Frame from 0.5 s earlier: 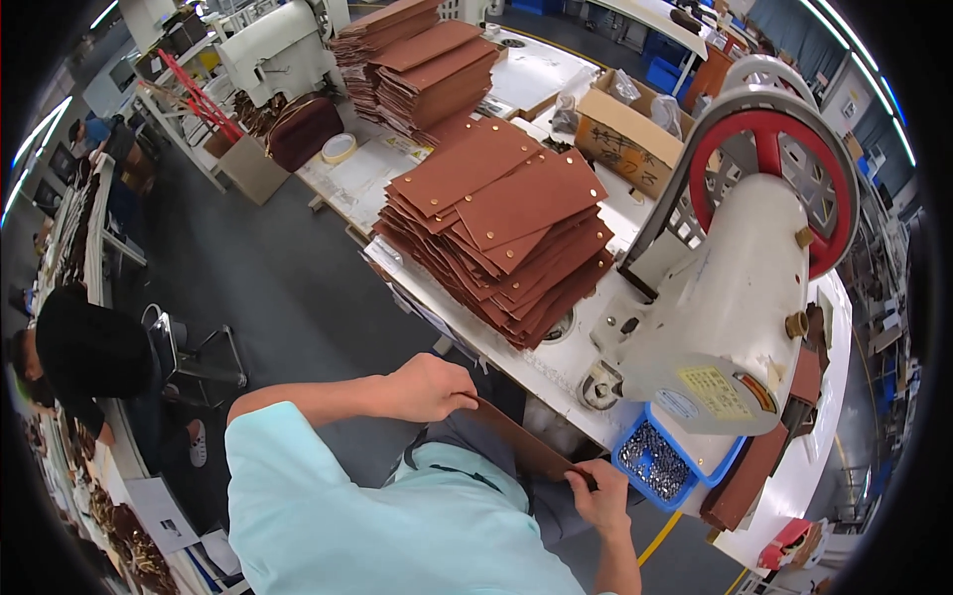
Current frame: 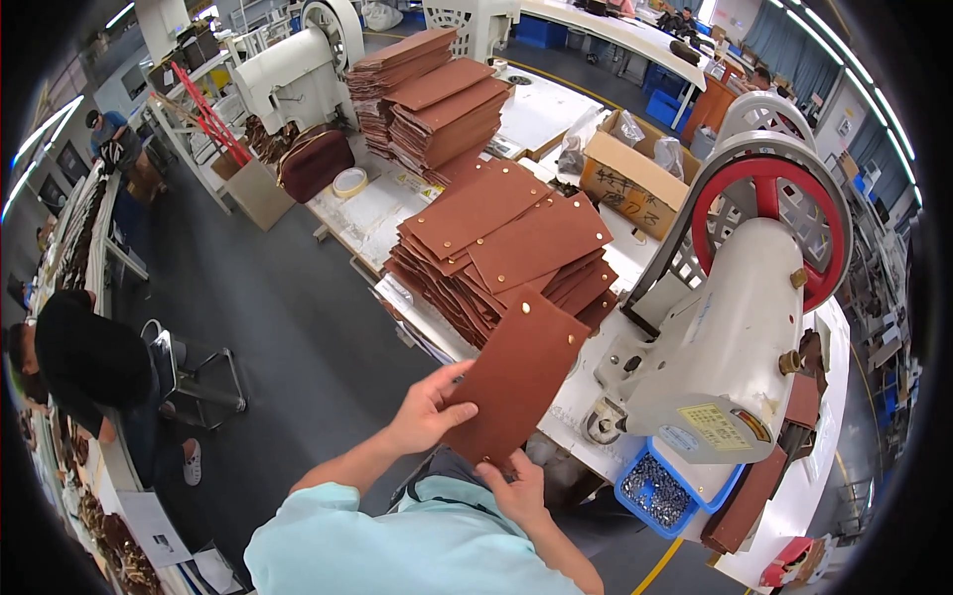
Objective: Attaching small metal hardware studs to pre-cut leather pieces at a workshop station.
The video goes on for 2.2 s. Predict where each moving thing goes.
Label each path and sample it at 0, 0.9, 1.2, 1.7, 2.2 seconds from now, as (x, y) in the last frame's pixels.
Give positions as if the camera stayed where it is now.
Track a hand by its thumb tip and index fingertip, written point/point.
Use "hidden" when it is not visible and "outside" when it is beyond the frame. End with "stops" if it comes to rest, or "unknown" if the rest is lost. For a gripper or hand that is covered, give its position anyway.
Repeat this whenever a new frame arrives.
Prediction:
brown leather piece with metal studs: (515, 379) (573, 297) stops
left hand: (472, 404)/(473, 352) (518, 463)/(521, 455) (490, 472)/(494, 468) (503, 473)/(498, 465) (496, 477)/(494, 472)
right hand: (485, 463)/(489, 447) (495, 491)/(503, 481) (520, 510)/(530, 494) (743, 539)/(742, 544) (713, 543)/(714, 544)

